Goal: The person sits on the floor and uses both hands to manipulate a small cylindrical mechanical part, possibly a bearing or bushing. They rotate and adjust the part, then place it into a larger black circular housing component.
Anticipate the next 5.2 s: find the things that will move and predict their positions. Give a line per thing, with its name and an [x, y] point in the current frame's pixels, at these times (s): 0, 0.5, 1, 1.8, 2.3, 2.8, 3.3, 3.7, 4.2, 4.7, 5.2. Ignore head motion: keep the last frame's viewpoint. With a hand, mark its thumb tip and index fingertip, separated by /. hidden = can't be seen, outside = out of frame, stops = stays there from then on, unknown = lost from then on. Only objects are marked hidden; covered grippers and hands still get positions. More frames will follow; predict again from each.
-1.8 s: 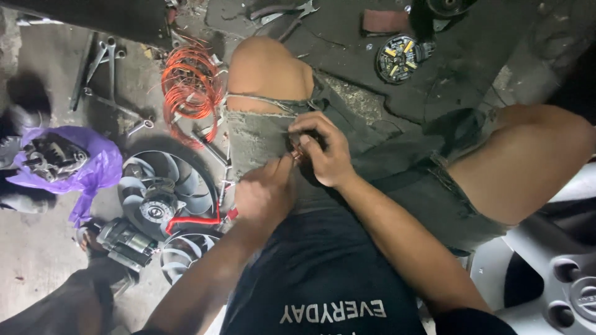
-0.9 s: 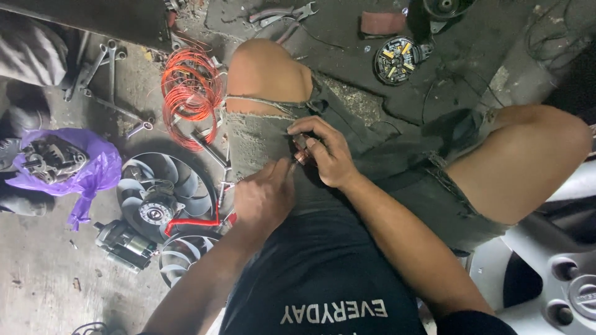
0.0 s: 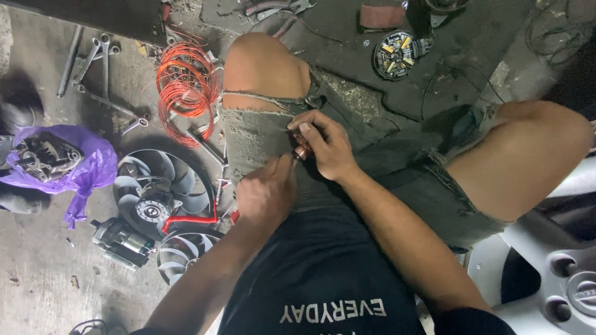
left hand: [290, 158]/[286, 169] [292, 160]/[288, 168] [292, 160]/[293, 168] [299, 157]/[291, 168] [292, 160]/[287, 170] [291, 160]/[289, 171] [294, 163]/[290, 171] [297, 155]/[294, 165] [301, 163]/[297, 169] [299, 164]/[294, 171] [295, 155]/[292, 168]
right hand: [304, 128]/[292, 132] [302, 132]/[290, 136] [306, 125]/[295, 132] [310, 126]/[297, 130] [309, 132]/[291, 133] [312, 129]/[294, 130] [311, 130]/[294, 131] [310, 129]/[294, 130] [319, 134]/[299, 134] stops

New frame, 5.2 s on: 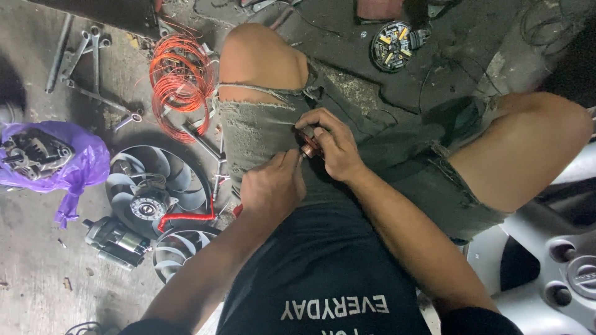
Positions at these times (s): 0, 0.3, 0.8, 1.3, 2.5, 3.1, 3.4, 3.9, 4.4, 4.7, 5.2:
left hand: [291, 149]/[289, 162] [300, 152]/[296, 162] [299, 157]/[298, 163] [299, 152]/[293, 161] [294, 155]/[289, 165] [291, 159]/[283, 163] [284, 159]/[285, 161] [288, 159]/[291, 156] [294, 153]/[292, 155] stops
right hand: [318, 127]/[298, 127] [319, 128]/[297, 127] [320, 126]/[299, 127] [315, 125]/[298, 128] [315, 128]/[300, 129] [307, 131]/[287, 126] [310, 129]/[289, 125] [311, 127]/[292, 124] [311, 124]/[292, 122] stops

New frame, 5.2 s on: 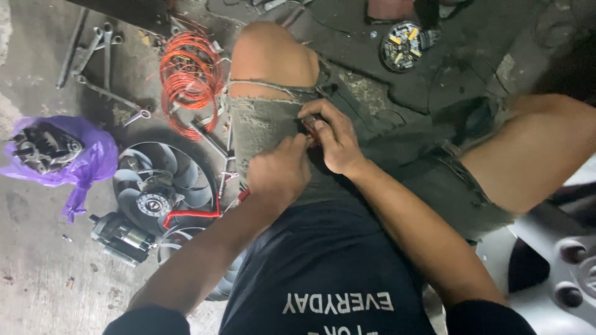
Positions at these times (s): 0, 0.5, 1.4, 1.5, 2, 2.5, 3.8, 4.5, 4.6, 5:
small copper-wound motor armature: [312, 130] [310, 128] [315, 142] [315, 142] [315, 143] [317, 139] [317, 144] [320, 144] [320, 144] [327, 142]
left hand: [299, 151]/[297, 150] [298, 153]/[301, 139] [298, 151]/[290, 166] [300, 152]/[292, 165] [299, 153]/[294, 168] [299, 155]/[300, 161] [302, 155]/[298, 166] [303, 155]/[299, 165] [304, 157]/[298, 166] [310, 159]/[301, 164]
right hand: [321, 119]/[300, 116] [320, 119]/[299, 115] [322, 129]/[302, 127] [320, 125]/[303, 128] [317, 124]/[304, 130] [317, 123]/[305, 129] [318, 128]/[304, 131] [324, 129]/[308, 127] [325, 129]/[309, 129] [324, 132]/[312, 131]

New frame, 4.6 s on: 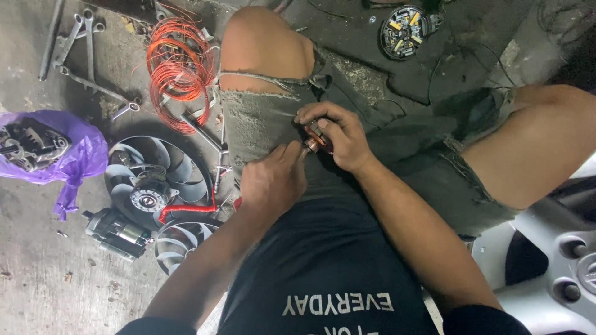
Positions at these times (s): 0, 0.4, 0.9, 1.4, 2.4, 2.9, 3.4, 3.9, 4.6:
left hand: [300, 151]/[294, 160] [306, 153]/[296, 159] [306, 156]/[300, 167] [306, 154]/[299, 167] [302, 151]/[307, 147] [306, 148]/[305, 154] [307, 150]/[301, 161] [307, 151]/[304, 161] [307, 144]/[304, 155]

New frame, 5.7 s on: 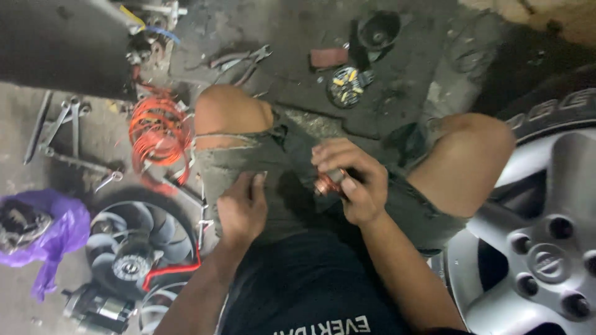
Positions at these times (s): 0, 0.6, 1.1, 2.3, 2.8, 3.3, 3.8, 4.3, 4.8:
small copper-wound motor armature: [329, 180] [381, 291] [346, 192] [308, 176] [305, 178] stops
left hand: [260, 176]/[259, 186] [259, 177]/[254, 187] [239, 182]/[235, 190] [306, 172]/[304, 160] [299, 164]/[292, 165] [296, 163]/[289, 162] [295, 163]/[290, 165] [306, 181]/[307, 173] [304, 182]/[301, 172]
right hand: [343, 183]/[321, 170] [419, 314]/[422, 321] [385, 174]/[348, 159] [310, 147]/[303, 165] [307, 155]/[300, 169] [306, 161]/[301, 159] [305, 161]/[301, 164] [316, 155]/[302, 163] [310, 161]/[301, 158]

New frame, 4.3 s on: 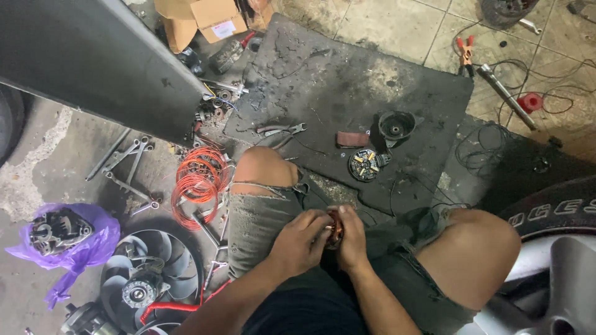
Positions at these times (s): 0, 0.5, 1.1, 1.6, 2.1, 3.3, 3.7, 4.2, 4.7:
left hand: [331, 228]/[332, 221] [328, 230]/[327, 221] [324, 225]/[322, 221] [319, 222]/[319, 224] [315, 216]/[318, 222] [321, 221]/[318, 218] [331, 232]/[330, 221] [333, 233]/[338, 217] [331, 227]/[336, 210]
right hand: [342, 210]/[329, 214] [336, 213]/[328, 211] [332, 218]/[330, 213] [327, 221]/[330, 211] [318, 226]/[325, 213] [332, 221]/[327, 215] [340, 214]/[323, 213] stops

